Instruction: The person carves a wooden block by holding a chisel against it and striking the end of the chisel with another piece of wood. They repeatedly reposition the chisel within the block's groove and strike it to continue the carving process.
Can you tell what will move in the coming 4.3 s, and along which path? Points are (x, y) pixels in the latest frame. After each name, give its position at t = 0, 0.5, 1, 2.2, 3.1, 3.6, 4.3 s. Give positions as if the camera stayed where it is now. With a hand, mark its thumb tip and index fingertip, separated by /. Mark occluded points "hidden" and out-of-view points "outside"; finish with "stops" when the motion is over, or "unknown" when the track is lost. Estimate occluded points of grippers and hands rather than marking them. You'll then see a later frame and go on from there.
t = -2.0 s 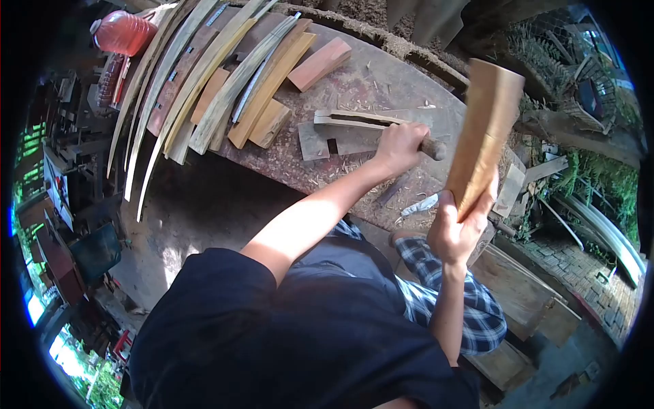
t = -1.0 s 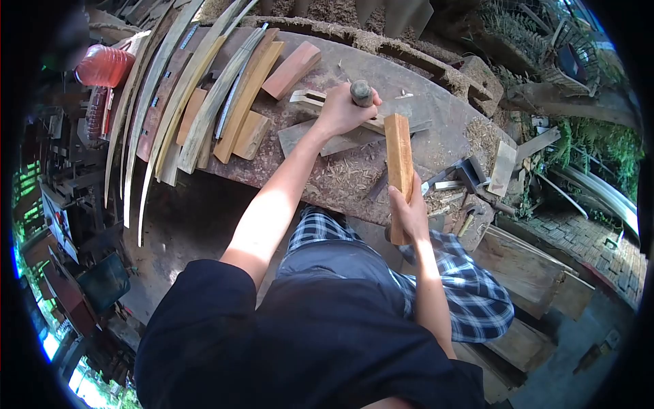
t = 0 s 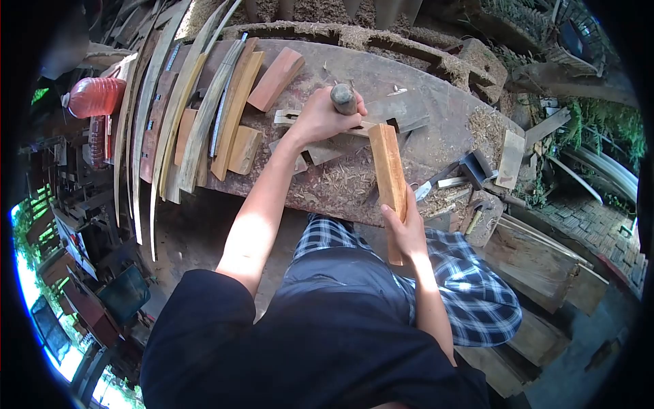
long wooden striking block: (389, 189) (417, 156) (411, 165) (389, 139) (379, 178) (379, 183) (385, 144)
chisel with thick gray handle: (341, 103) (340, 107) (341, 107) (352, 127) (318, 118) (336, 121) (372, 145)
left hand: (360, 119)/(360, 112) (354, 119)/(357, 114) (356, 122)/(358, 116) (363, 135)/(363, 128) (336, 125)/(337, 119) (349, 132)/(351, 127) (380, 152)/(377, 145)
right hand: (384, 207)/(404, 183) (406, 183)/(434, 151) (401, 187)/(427, 157) (371, 182)/(412, 135) (371, 195)/(393, 170) (371, 198)/(393, 173) (385, 201)/(422, 148)

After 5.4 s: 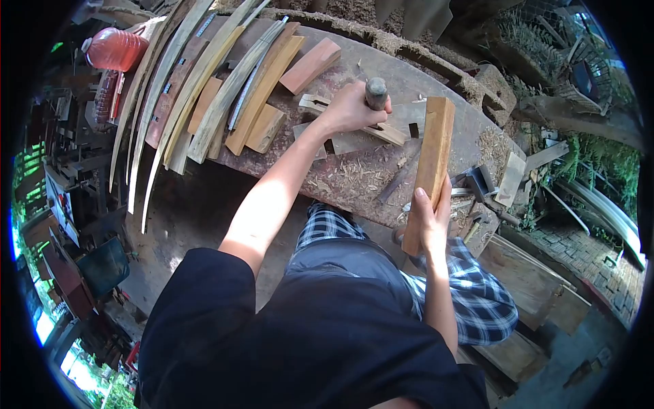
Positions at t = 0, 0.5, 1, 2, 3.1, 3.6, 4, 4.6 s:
long wooden striking block: (431, 172) (445, 156) (486, 113) (477, 133) (427, 173) (469, 139) (423, 147) (444, 157)
chisel with thick gray handle: (374, 99) (382, 102) (388, 110) (415, 140) (359, 107) (391, 126) (396, 140) (366, 100)
left hand: (382, 113)/(383, 108) (388, 120)/(390, 114) (395, 122)/(393, 116) (409, 144)/(407, 137) (377, 117)/(378, 114) (398, 130)/(396, 118) (398, 149)/(399, 137) (380, 110)/(378, 104)
right hand: (418, 190)/(438, 170) (431, 179)/(453, 157) (447, 164)/(488, 124) (433, 182)/(481, 151) (414, 193)/(440, 171) (442, 185)/(483, 146) (413, 191)/(448, 155) (426, 183)/(454, 159)

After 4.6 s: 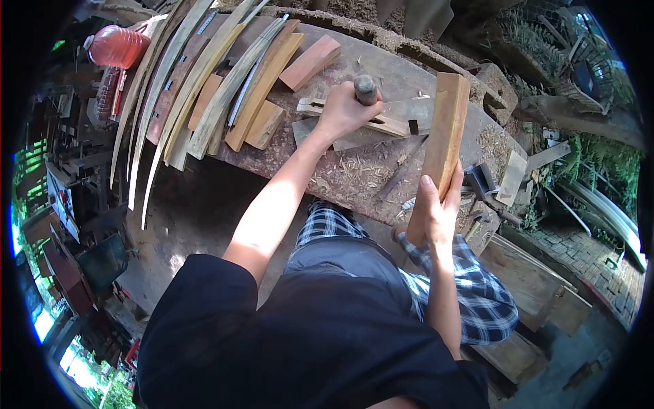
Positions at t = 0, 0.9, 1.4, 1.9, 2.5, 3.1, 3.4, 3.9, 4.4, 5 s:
long wooden striking block: (442, 151) (468, 123) (420, 135) (434, 164) (462, 128) (457, 138) (452, 152) (497, 131) (432, 139) (449, 145)
chisel with thick gray handle: (364, 95) (405, 125) (380, 112) (368, 103) (410, 130) (415, 128) (360, 92) (405, 121) (409, 137) (372, 93)
left hand: (378, 105)/(376, 99) (408, 135)/(403, 124) (391, 121)/(387, 117) (383, 112)/(382, 107) (416, 141)/(410, 130) (416, 138)/(409, 128) (377, 103)/(375, 102) (409, 128)/(406, 119) (411, 143)/(407, 133) (384, 103)/(383, 99)
right hand: (424, 178)/(453, 154) (423, 174)/(471, 139) (407, 170)/(440, 137) (420, 186)/(447, 163) (429, 177)/(480, 141) (437, 169)/(470, 141) (434, 178)/(460, 155) (450, 178)/(498, 152) (420, 175)/(457, 144) (429, 174)/(463, 151)

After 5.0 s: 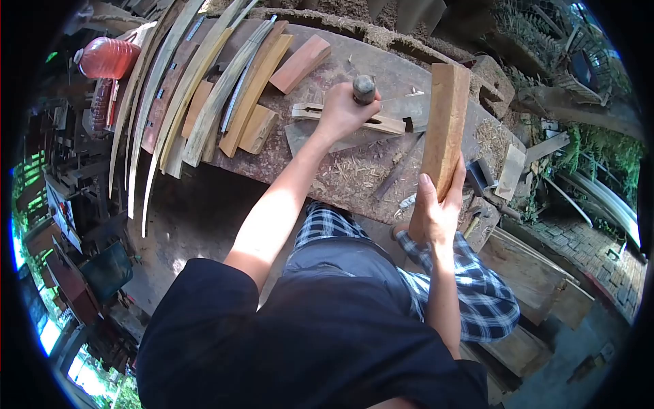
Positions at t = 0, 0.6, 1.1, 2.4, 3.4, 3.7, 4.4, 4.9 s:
long wooden striking block: (442, 145) (446, 129) (431, 139) (435, 138) (412, 171) (435, 154) (447, 139) (440, 157)
chisel with thick gray handle: (363, 94) (401, 130) (350, 100) (361, 107) (363, 111) (395, 106) (420, 139) (349, 107)
left hand: (375, 104)/(374, 99) (403, 140)/(403, 127) (371, 108)/(370, 104) (376, 116)/(378, 110) (381, 117)/(381, 112) (404, 115)/(401, 110) (420, 145)/(416, 136) (372, 114)/(372, 108)
right hand: (422, 176)/(458, 150) (416, 177)/(463, 139) (413, 175)/(450, 143) (418, 173)/(453, 141) (404, 184)/(423, 166) (423, 172)/(445, 155) (433, 178)/(467, 152) (425, 179)/(448, 156)

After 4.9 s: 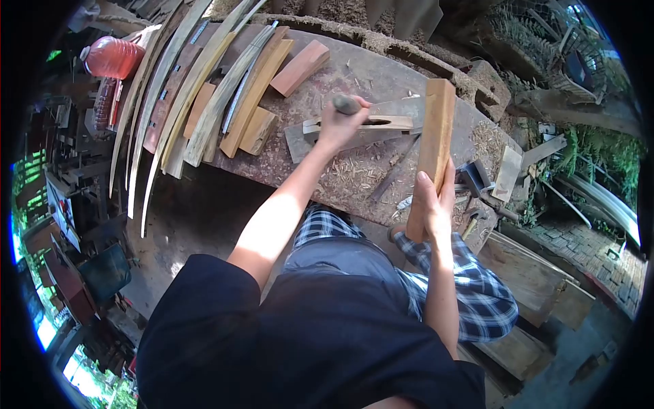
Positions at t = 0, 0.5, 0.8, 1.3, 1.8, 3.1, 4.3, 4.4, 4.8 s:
long wooden striking block: (434, 153) (477, 181) (476, 195) (475, 187) (472, 171) (484, 123) (438, 125) (452, 122) (468, 124)
chisel with thick gray handle: (346, 106) (409, 152) (455, 147) stops
narrow chisel with dark brown handle: (389, 178) (389, 178) (393, 184) (397, 191) (395, 82) (410, 118) (404, 115) (407, 121) (407, 136)
left hand: (368, 114)/(368, 109) (415, 140)/(413, 141) (433, 182)/(435, 180) (393, 187)/(397, 189) (396, 91)/(389, 78) (421, 128)/(422, 112) (416, 124)/(419, 107) (413, 128)/(416, 113) (412, 143)/(418, 128)
right hand: (420, 174)/(442, 153) (467, 188)/(478, 178) (466, 202)/(479, 194) (467, 195)/(476, 187) (461, 182)/(474, 171) (445, 165)/(483, 137) (436, 162)/(471, 130) (438, 162)/(473, 131) (434, 168)/(474, 138)

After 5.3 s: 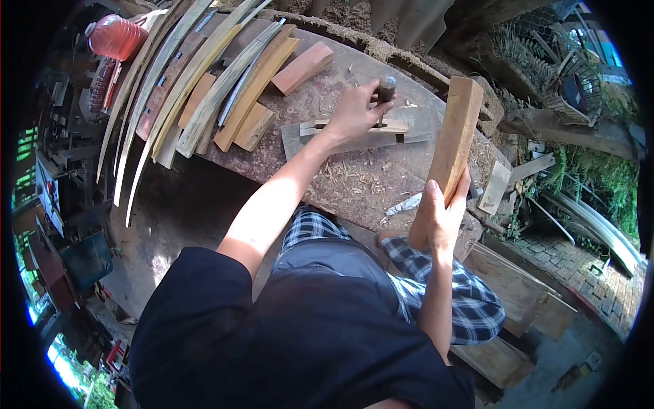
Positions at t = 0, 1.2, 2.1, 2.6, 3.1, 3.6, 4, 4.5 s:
long wooden striking block: (450, 153) (446, 152) (427, 138) (422, 186) (415, 180) (415, 178) (411, 179) hidden
narrow chisel with dark brown handle: (384, 99) (387, 97) (401, 126) (337, 104) (312, 121) (314, 130) (302, 131) (307, 129)
left hand: (390, 103)/(390, 91) (397, 103)/(392, 90) (405, 133)/(410, 120) (340, 115)/(342, 94) (324, 130)/(316, 117) (325, 145)/(319, 138) (318, 135)/(316, 128) (324, 138)/(321, 121)
right hand: (430, 182)/(457, 162) (426, 181)/(456, 155) (414, 172)/(447, 146) (414, 190)/(427, 183) (407, 189)/(426, 182) (405, 188)/(426, 181) (401, 190)/(424, 181) unknown

